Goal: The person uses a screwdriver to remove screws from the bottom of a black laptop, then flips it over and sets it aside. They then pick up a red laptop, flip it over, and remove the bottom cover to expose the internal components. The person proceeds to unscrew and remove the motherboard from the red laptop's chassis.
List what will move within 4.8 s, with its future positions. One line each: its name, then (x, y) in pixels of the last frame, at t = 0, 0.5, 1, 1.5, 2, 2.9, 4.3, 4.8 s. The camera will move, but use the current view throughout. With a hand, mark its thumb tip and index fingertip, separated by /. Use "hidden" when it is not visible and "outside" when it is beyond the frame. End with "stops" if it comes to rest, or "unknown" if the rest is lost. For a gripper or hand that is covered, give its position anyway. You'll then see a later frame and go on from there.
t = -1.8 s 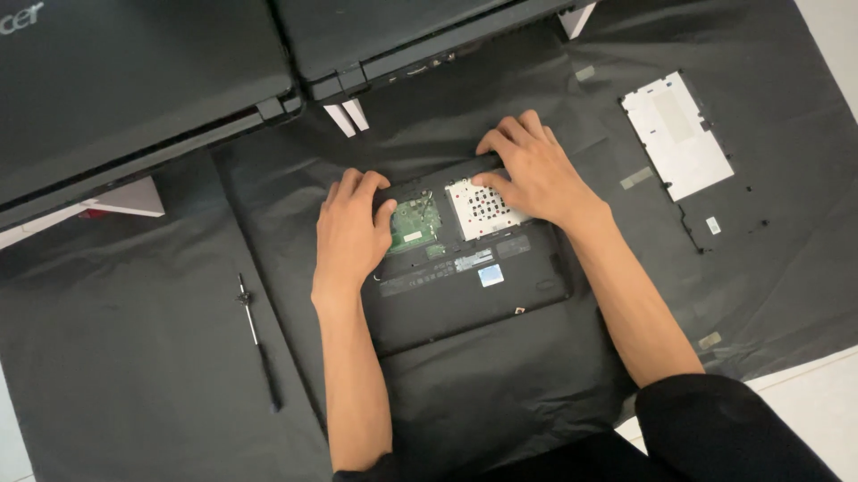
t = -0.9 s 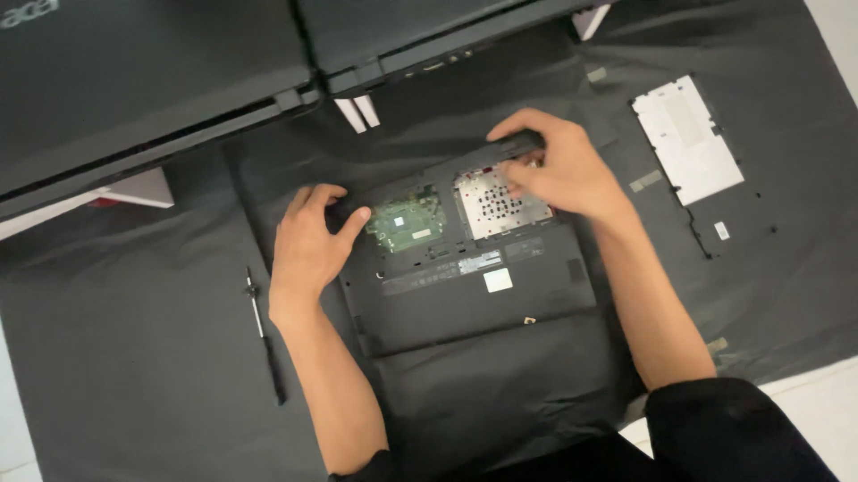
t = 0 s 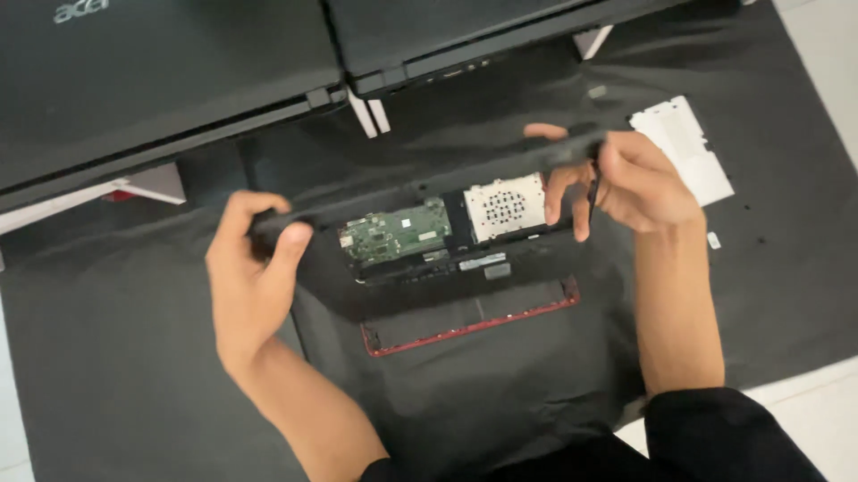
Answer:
black laptop bottom cover: (449, 234) (580, 241) (576, 224) (573, 227) (593, 224) (696, 198) (693, 206) (693, 206)
silver and black access panel: (692, 163) (692, 163) (692, 163) (692, 163) (693, 175) (699, 177) (697, 195) (697, 195)
left hand: (308, 224)/(289, 217) (433, 244)/(424, 222) (472, 174)/(465, 153) (456, 170)/(454, 150) (478, 154)/(481, 138) (592, 133)/(589, 110) (350, 232)/(353, 203) (344, 227)/(350, 206)
right hand: (612, 144)/(553, 155) (751, 343)/(718, 334) (620, 356)/(592, 318) (689, 234)/(747, 176) (691, 220)/(738, 183) (742, 195)/(743, 177) (521, 309)/(495, 243) (536, 202)/(545, 168)

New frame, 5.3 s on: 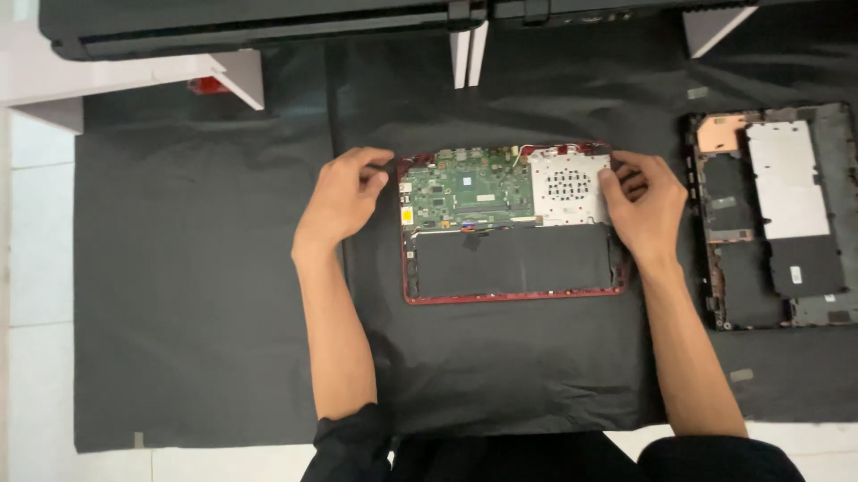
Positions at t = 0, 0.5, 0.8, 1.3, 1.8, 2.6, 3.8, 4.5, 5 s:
red laptop with exposed motherboard: (511, 225) (509, 228) (511, 227) (511, 228) (510, 228) (506, 224) (489, 212) stops
black screwdriver with blue cap: (313, 254) (313, 254) (313, 254) (313, 254) hidden hidden hidden (313, 237) (329, 230)
left hand: (378, 174)/(389, 153) (417, 181)/(421, 158) (416, 180)/(416, 162) (413, 182)/(411, 169) (406, 163)/(400, 128) (382, 188)/(389, 172) (337, 220)/(338, 206) (295, 237)/(292, 230) (328, 244)/(314, 242)
right hand: (604, 174)/(615, 156) (604, 176)/(611, 156) (603, 178)/(610, 158) (603, 177)/(611, 157) (608, 177)/(609, 159) (614, 177)/(615, 166) (516, 280)/(519, 211) (521, 282)/(522, 207) (529, 281)/(533, 207)

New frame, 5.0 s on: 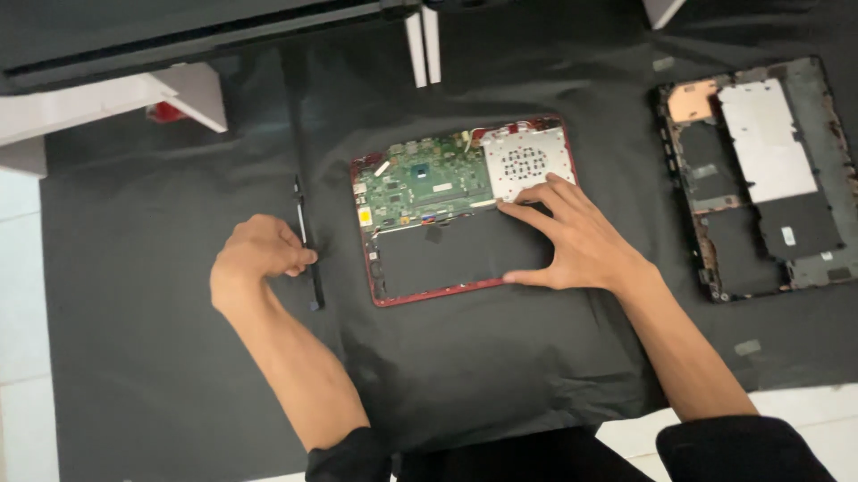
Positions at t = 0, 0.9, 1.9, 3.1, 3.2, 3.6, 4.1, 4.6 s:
black screwdriver with blue cap: (307, 245) (554, 168) (633, 126) (677, 141) (673, 143) (659, 150) (650, 152) (646, 148)
left hand: (308, 259)/(293, 259) (536, 180)/(520, 156) (628, 126)/(607, 124) (670, 150)/(691, 132) (683, 154)/(684, 147) (674, 138)/(672, 147) (670, 159)/(662, 164) (666, 160)/(655, 164)
right hand: (509, 280)/(506, 204) (573, 262)/(560, 184) (579, 266)/(573, 181) (577, 269)/(575, 199) (578, 269)/(572, 190) (573, 270)/(576, 196) (579, 271)/(565, 196) (579, 270)/(570, 199)

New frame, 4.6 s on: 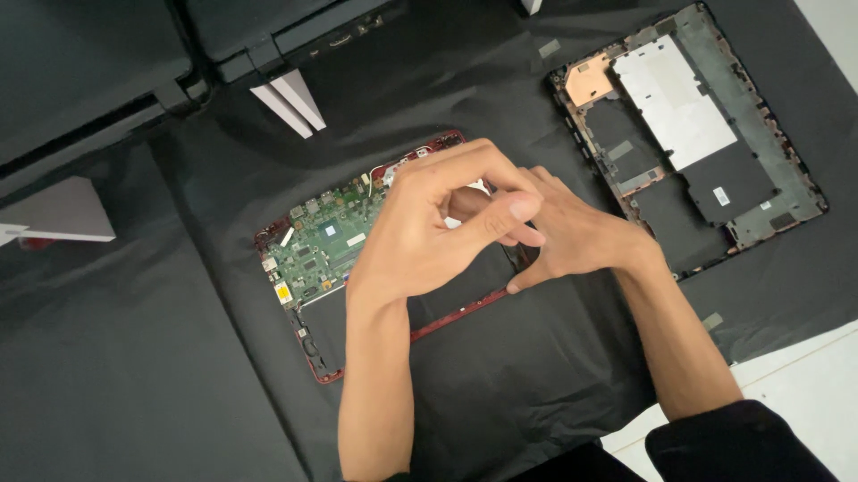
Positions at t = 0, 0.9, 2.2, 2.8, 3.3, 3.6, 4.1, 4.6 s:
black screwdriver with blue cap: (501, 198) (512, 198) (500, 191) (500, 193) (474, 182) (414, 224) (20, 366) outside
left hand: (529, 203)/(526, 203) (529, 204)/(533, 191) (515, 202)/(520, 187) (515, 201)/(519, 193) (498, 188)/(482, 179) (449, 230)/(433, 212) outside outside
right hand: (517, 294)/(492, 221) (520, 295)/(481, 210) (504, 223)/(497, 200) (497, 228)/(493, 200) (507, 229)/(487, 203) (490, 235)/(481, 207) (331, 256)/(332, 243) (231, 208)/(224, 209)

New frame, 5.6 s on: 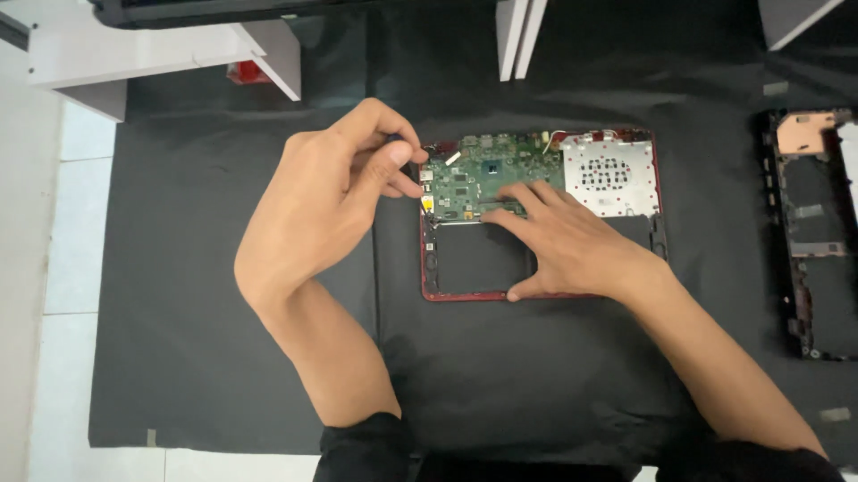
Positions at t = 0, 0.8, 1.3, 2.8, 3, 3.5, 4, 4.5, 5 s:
black screwdriver with blue cap: (405, 171) (413, 176) (408, 175) (416, 201) (418, 197) (408, 199) (430, 206) stops
left hand: (407, 148)/(414, 142) (409, 139)/(414, 141) (404, 140)/(410, 140) (411, 197)/(422, 184) (414, 189)/(422, 172) (408, 190)/(399, 182) (423, 186)/(441, 180) (427, 192)/(439, 189) (427, 196)/(455, 184)

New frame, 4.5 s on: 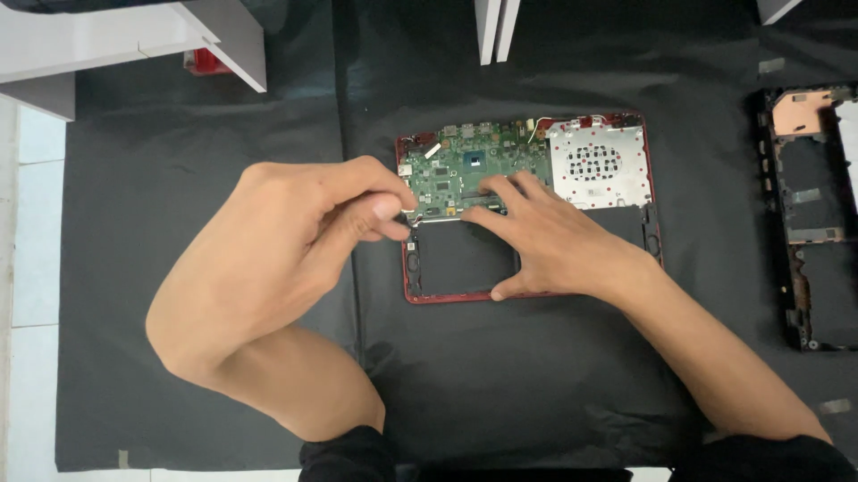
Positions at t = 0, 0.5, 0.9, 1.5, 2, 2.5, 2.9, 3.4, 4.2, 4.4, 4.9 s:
black screwdriver with blue cap: (398, 214) (402, 211) (402, 211) (403, 212) (392, 188) (391, 186) (390, 184) (390, 184) (389, 197) (386, 197) (393, 201)
left hand: (389, 196)/(406, 191) (391, 199)/(423, 184) (396, 217)/(410, 189) (399, 207)/(419, 191) (392, 172)/(382, 163) (399, 169)/(387, 165) (400, 166)/(385, 162) (397, 164)/(385, 161) (403, 186)/(369, 180) (399, 180)/(389, 181) (397, 206)/(401, 198)
right hand: (502, 303)/(461, 213) (501, 303)/(463, 215) (502, 301)/(463, 213) (503, 303)/(465, 213) (476, 264)/(469, 204) (472, 282)/(457, 222) stops

